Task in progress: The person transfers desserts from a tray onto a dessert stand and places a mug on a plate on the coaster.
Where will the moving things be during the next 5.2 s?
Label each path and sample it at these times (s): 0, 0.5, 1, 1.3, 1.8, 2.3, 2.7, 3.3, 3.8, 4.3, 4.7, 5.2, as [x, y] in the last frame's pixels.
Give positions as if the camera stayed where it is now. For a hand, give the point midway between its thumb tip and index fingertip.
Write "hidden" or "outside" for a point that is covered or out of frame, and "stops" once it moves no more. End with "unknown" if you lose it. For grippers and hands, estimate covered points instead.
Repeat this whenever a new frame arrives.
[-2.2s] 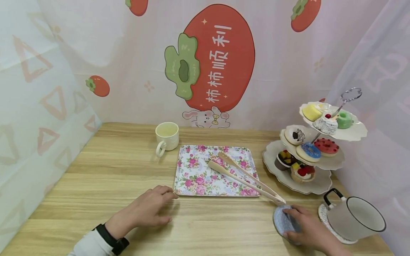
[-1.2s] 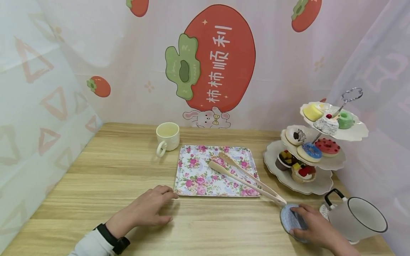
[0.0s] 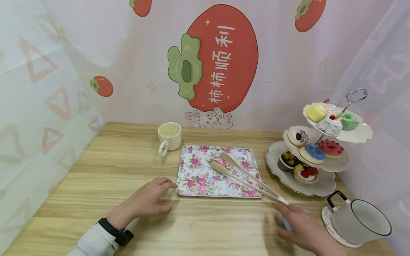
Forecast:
cream mug: [170, 137] [170, 137] [170, 137] [170, 137] [170, 137] [170, 137] [170, 136] [169, 137] [170, 136] [177, 140] [182, 145] [189, 157]
left hand: [171, 198] [171, 188] [171, 172] [169, 161] [161, 145] [160, 148] [161, 146] [161, 146] [161, 146] [163, 147] [162, 155] [169, 166]
right hand: [271, 222] [248, 218] [229, 214] [219, 210] [208, 206] [205, 209] [205, 210] [208, 209] [210, 210] [212, 209] [216, 207] [222, 204]

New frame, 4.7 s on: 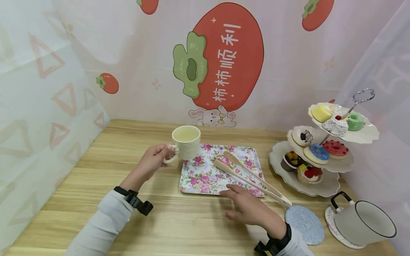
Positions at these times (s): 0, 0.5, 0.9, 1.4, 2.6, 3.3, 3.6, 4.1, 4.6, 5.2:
cream mug: [186, 143] [194, 154] [199, 163] [212, 178] [231, 201] [233, 203] [235, 206] [237, 207] [252, 206] [278, 206]
left hand: [166, 153] [173, 163] [177, 172] [186, 186] [200, 203] [202, 206] [202, 207] [206, 206] [201, 204] [190, 204]
right hand: [219, 205] [225, 202] [228, 193] [232, 190] [232, 201] [233, 204] [234, 207] unknown

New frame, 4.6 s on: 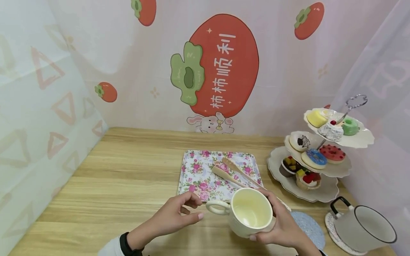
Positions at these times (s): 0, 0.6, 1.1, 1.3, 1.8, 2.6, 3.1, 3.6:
cream mug: [250, 213] [277, 212] [299, 216] [308, 218] [321, 221] [316, 222] [315, 221] hidden
left hand: [199, 211] [188, 211] [185, 212] stops
right hand: [250, 213] [278, 215] [300, 218] [310, 221] [322, 224] stops

